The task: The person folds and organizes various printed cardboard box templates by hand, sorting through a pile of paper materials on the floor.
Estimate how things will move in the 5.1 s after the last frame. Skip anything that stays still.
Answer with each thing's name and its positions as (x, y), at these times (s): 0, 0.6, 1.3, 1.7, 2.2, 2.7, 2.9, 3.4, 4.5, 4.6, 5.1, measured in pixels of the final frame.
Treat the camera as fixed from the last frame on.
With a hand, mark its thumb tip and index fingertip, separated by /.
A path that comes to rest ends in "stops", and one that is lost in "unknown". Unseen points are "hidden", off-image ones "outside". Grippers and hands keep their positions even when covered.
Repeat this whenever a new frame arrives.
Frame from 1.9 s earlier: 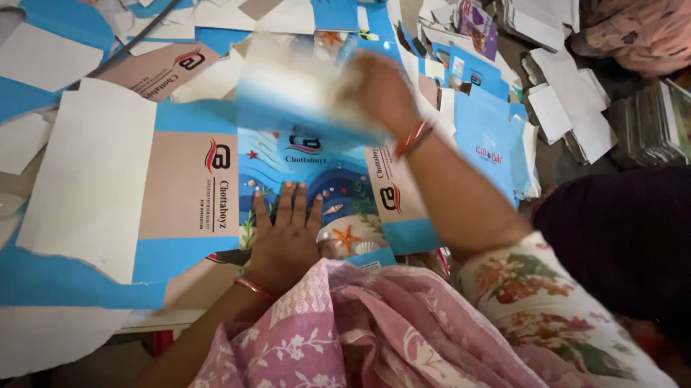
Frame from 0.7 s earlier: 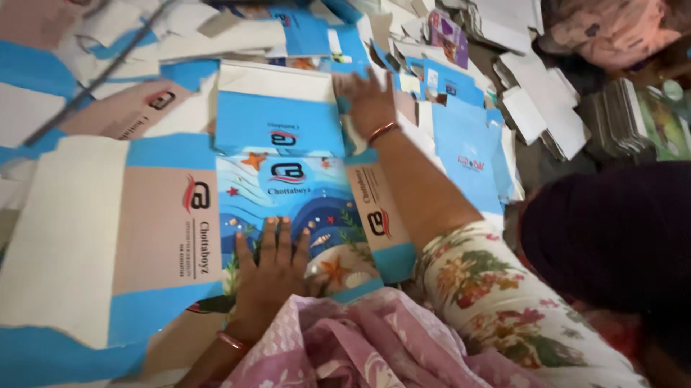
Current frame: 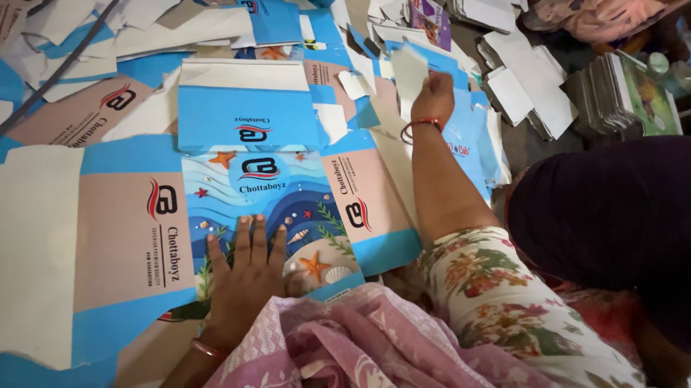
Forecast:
blue ocean-print Chottaboyz box template: (261, 216) (264, 212) (254, 203) (248, 198) (236, 212) (222, 221) (218, 220) (230, 200) (245, 205) (254, 199) (232, 185)
left hand: (296, 268)/(278, 227) (295, 268)/(276, 227) (231, 265)/(211, 230) (110, 263)/(50, 251) (125, 304)/(90, 271) (232, 318)/(236, 269) (209, 259)/(185, 207) (270, 282)/(290, 209) (261, 228)/(259, 198) (248, 192)/(241, 175) (187, 122)/(158, 94)
right hand: (420, 83)/(426, 77) (276, 191)/(263, 151) (269, 220)/(256, 180) (292, 239)/(278, 237) (304, 258)/(295, 248) (359, 251)/(348, 249) (357, 220)/(352, 221) (341, 223)/(332, 223) (367, 209)/(361, 200) (367, 210)/(362, 202) (361, 221)/(359, 195)

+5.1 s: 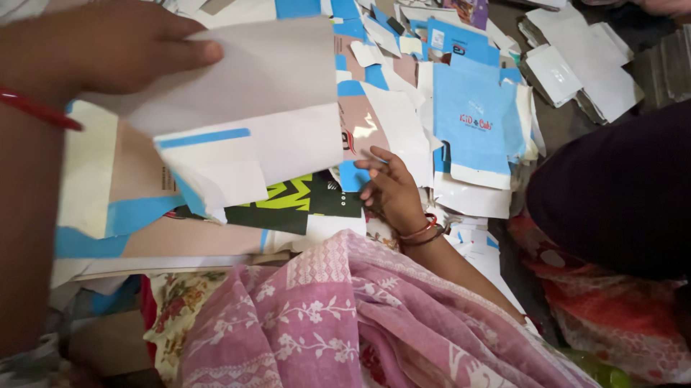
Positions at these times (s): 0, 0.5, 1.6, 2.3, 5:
blue and white cardboard corner flap: (211, 170) (188, 166) hidden outside hidden
left hand: (215, 55)/(195, 36) (234, 73)/(210, 43) (233, 172)/(220, 162) (52, 94)/(30, 87) unknown
right hand: (374, 173)/(375, 150) (332, 174)/(336, 148) (299, 180)/(302, 150) (299, 177)/(300, 149) (451, 211)/(449, 194)

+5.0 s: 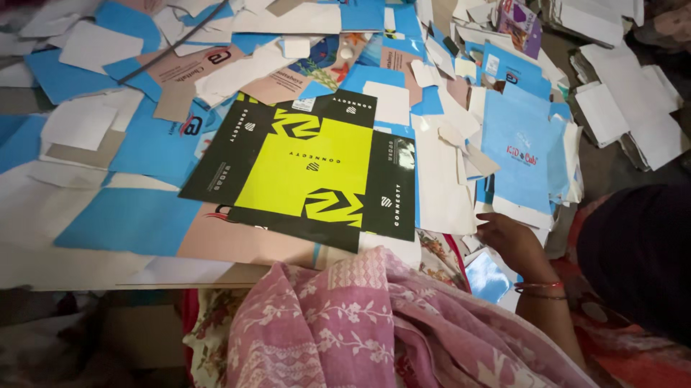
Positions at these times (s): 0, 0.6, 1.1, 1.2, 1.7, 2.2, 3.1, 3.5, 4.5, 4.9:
black and lime Connecty box template: (311, 164) (311, 164) (311, 164) (311, 164) (314, 158) (311, 152) (319, 156) (339, 136) (332, 159) (345, 150)
right hand: (480, 235)/(480, 219) (481, 231)/(479, 217) (481, 229)/(479, 214) (481, 228)/(480, 212) (394, 243)/(392, 198) (393, 231)/(394, 196) (405, 209)/(412, 180) (441, 216)/(473, 175) (450, 253)/(450, 182) (453, 215)/(477, 168)

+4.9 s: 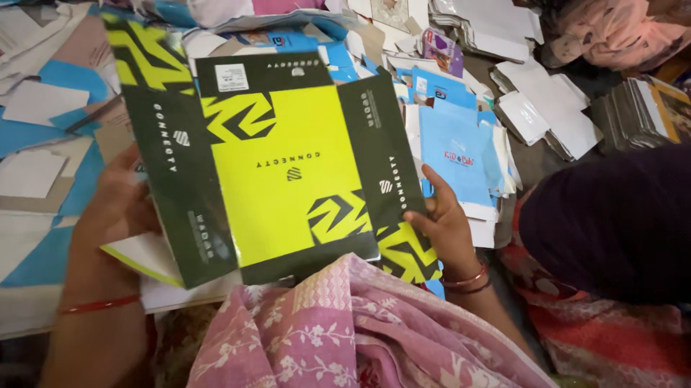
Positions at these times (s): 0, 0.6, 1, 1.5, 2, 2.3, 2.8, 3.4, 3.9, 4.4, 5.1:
black and lime Connecty box template: (289, 172) (290, 191) (293, 191) (306, 191) (303, 197) (274, 201) (242, 195) (244, 210) (248, 213) (266, 198) (277, 195)
left hand: (131, 181)/(141, 156) (121, 204)/(120, 188) (161, 210)/(159, 208) (206, 213)/(209, 203) (221, 221)/(230, 200) (304, 239)/(323, 208) (359, 234)/(352, 210) (358, 219)/(354, 219) (357, 219)/(351, 218) (348, 237)/(362, 191) (342, 232)/(345, 204)
right hand: (405, 221)/(421, 172) (389, 219)/(391, 200) (400, 212)/(408, 190) (408, 217)/(408, 191) (403, 218)/(414, 182) (371, 236)/(378, 207) (356, 235)/(363, 227) (350, 239)/(366, 236) (347, 236)/(366, 234) (373, 214)/(384, 217) (379, 220)/(390, 223)

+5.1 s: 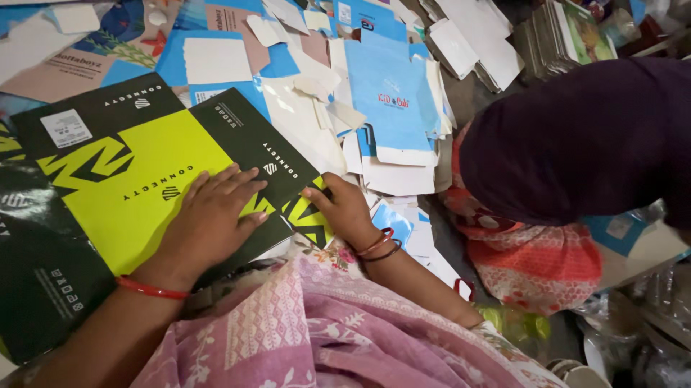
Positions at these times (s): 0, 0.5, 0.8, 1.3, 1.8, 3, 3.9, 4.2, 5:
black and lime Connecty box template: (162, 192) (165, 195) (168, 202) (170, 208) (171, 200) (171, 95) (105, 82) (52, 94) outside
left hand: (263, 218)/(260, 183) (262, 222)/(261, 190) (264, 223)/(260, 192) (264, 224)/(259, 198) (266, 218)/(259, 194) (284, 240)/(282, 226) (39, 156)/(56, 154) outside outside
right hand: (305, 193)/(319, 193) (311, 193)/(328, 195) (318, 194)/(332, 198) (326, 195)/(333, 196) (325, 198)/(336, 200) (346, 109)/(350, 84) (269, 231)/(262, 248) (342, 108)/(328, 107) (345, 46)/(370, 17)

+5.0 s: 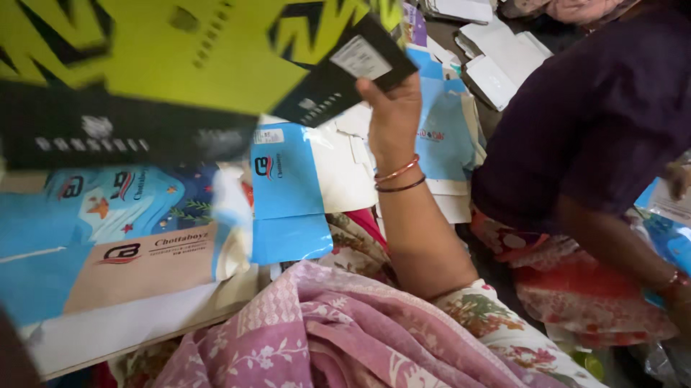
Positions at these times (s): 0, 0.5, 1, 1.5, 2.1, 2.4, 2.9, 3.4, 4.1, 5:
black and lime Connecty box template: (194, 48) (126, 171) (251, 190) (206, 147) (186, 146) (175, 153) (170, 163) (159, 157) (154, 166) (155, 177)
left hand: (83, 162)/(92, 163) (182, 177)/(198, 155) (242, 225)/(257, 189) (213, 185)/(247, 185) (222, 175)/(237, 173) (219, 176)/(234, 173) (234, 194)/(243, 197) (234, 193)/(239, 201) (236, 197)/(241, 208) (231, 208)/(237, 213)
right hand: (360, 85)/(382, 59) (268, 167)/(266, 169) (319, 177)/(312, 166) (295, 149)/(301, 126) (278, 168)/(281, 144) (272, 194)/(244, 189) (245, 222)/(227, 203) (241, 218)/(230, 195) (244, 210)/(236, 204) (266, 185)/(267, 160)

